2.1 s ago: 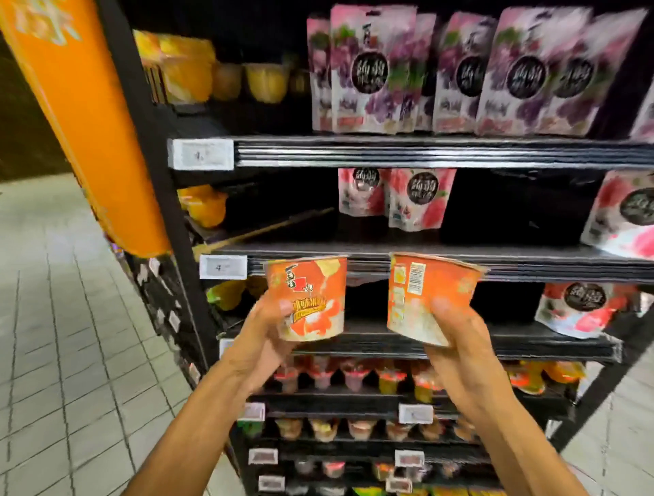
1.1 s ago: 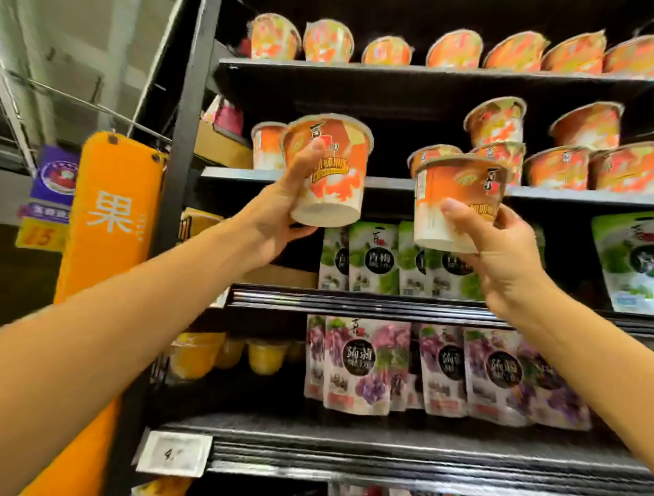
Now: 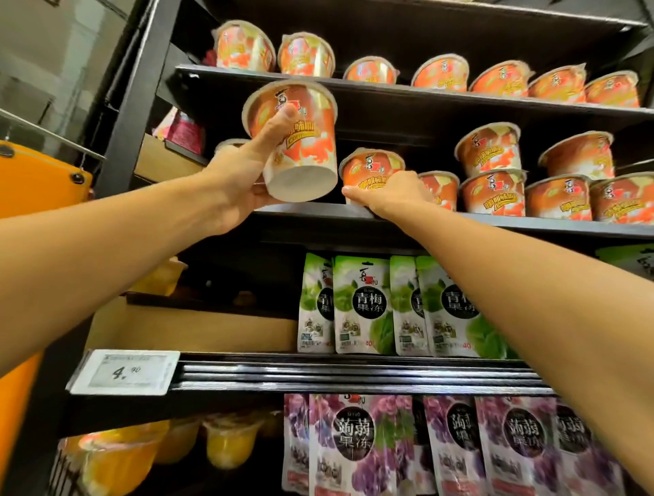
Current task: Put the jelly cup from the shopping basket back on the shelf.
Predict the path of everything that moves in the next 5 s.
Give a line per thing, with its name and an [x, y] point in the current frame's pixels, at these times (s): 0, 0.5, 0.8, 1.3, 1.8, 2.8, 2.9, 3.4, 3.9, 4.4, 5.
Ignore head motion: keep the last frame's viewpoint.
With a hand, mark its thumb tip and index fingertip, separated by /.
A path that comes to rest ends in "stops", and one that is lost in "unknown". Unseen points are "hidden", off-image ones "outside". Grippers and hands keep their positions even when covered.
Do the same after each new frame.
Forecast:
orange jelly cup: [293, 140] [322, 161] [314, 166] [316, 168] [316, 168] hidden hidden hidden hidden hidden hidden
left hand: [297, 110]/[298, 147] [333, 141]/[322, 158] [314, 143]/[296, 154] [312, 155]/[270, 154] [308, 154]/[277, 159] outside outside unknown
right hand: [344, 184]/[402, 180] [421, 200]/[418, 214] [422, 200]/[418, 209] [420, 200]/[418, 211] [420, 201]/[419, 211] outside outside unknown

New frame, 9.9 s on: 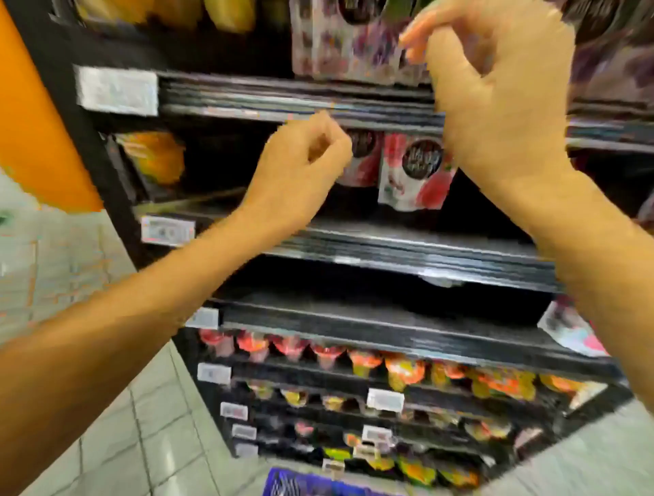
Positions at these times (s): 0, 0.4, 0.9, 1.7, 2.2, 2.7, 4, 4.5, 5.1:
orange jelly cup: hidden outside outside outside [319, 494] [242, 410] hidden hidden hidden
left hand: [338, 140]/[339, 162] [315, 449]/[320, 459] outside outside [321, 482]/[324, 485] [237, 409]/[257, 380] outside outside outside
right hand: [443, 22]/[412, 48] [391, 448]/[380, 448] outside outside [342, 487]/[339, 495] [271, 393]/[273, 374] unknown

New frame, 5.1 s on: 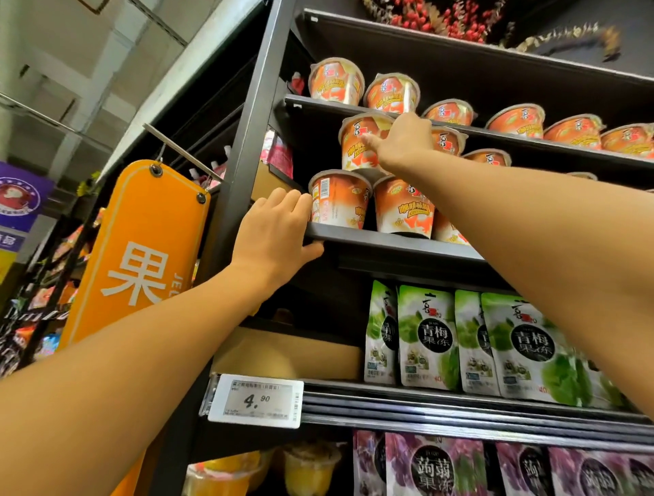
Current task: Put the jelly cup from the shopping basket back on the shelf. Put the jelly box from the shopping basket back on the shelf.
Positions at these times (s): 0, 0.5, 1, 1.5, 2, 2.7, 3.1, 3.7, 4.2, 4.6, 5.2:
orange jelly cup: [366, 144] [381, 162] hidden hidden hidden hidden hidden hidden hidden hidden hidden
left hand: [319, 241]/[303, 217] [358, 284]/[359, 263] outside unknown
right hand: [364, 132]/[395, 137] [441, 246]/[443, 250] outside unknown

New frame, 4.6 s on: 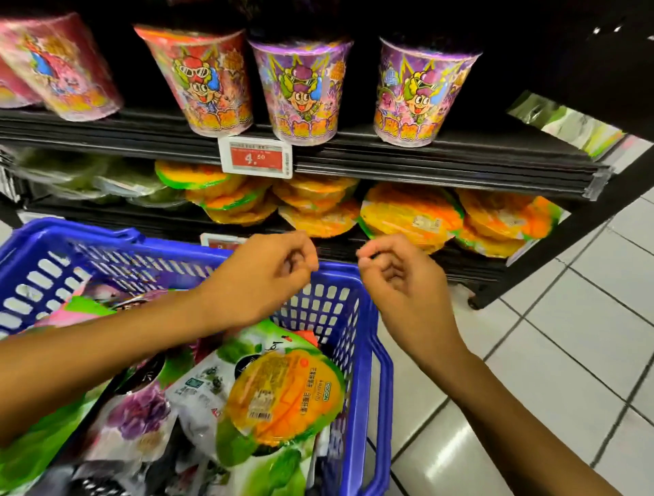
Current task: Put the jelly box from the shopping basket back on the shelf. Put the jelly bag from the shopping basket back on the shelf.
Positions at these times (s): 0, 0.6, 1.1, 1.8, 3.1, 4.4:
round mango jelly box: [286, 396] [282, 402] [263, 337] [387, 237] [421, 203] [421, 203]
left hand: [308, 268]/[317, 272] [269, 380]/[254, 378] [247, 305]/[245, 303] [353, 241]/[357, 239] [331, 246]/[339, 237] outside
right hand: [364, 258]/[360, 255] [281, 383]/[311, 344] [280, 291]/[292, 271] [427, 231]/[429, 219] [374, 236]/[375, 227] outside

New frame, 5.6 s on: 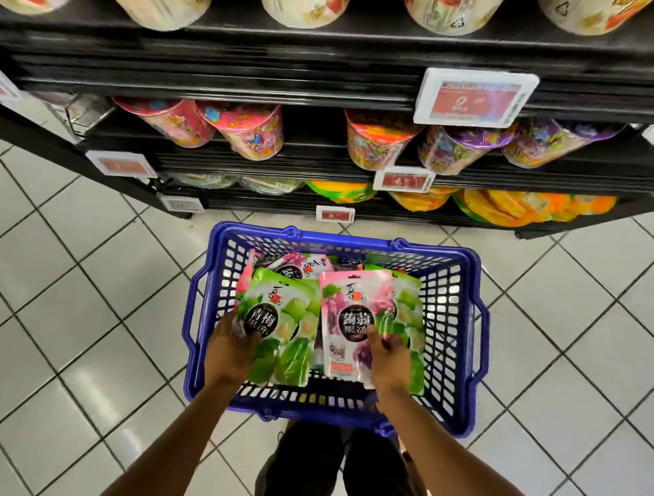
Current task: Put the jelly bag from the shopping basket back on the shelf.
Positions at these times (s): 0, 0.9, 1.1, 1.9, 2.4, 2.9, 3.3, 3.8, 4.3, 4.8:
pink grape jelly bag: [355, 325] [400, 308] [400, 308] [400, 308] hidden hidden hidden hidden hidden hidden
green plum jelly bag: [277, 327] [271, 339] [257, 320] hidden hidden hidden hidden hidden hidden hidden
green plum jelly bag: hidden [332, 326] [353, 328] hidden hidden hidden hidden hidden hidden hidden
left hand: [258, 335]/[244, 318] [274, 352]/[272, 353] [257, 344]/[263, 326] unknown
right hand: [370, 326]/[370, 345] [321, 345]/[329, 336] [364, 341]/[367, 333] unknown

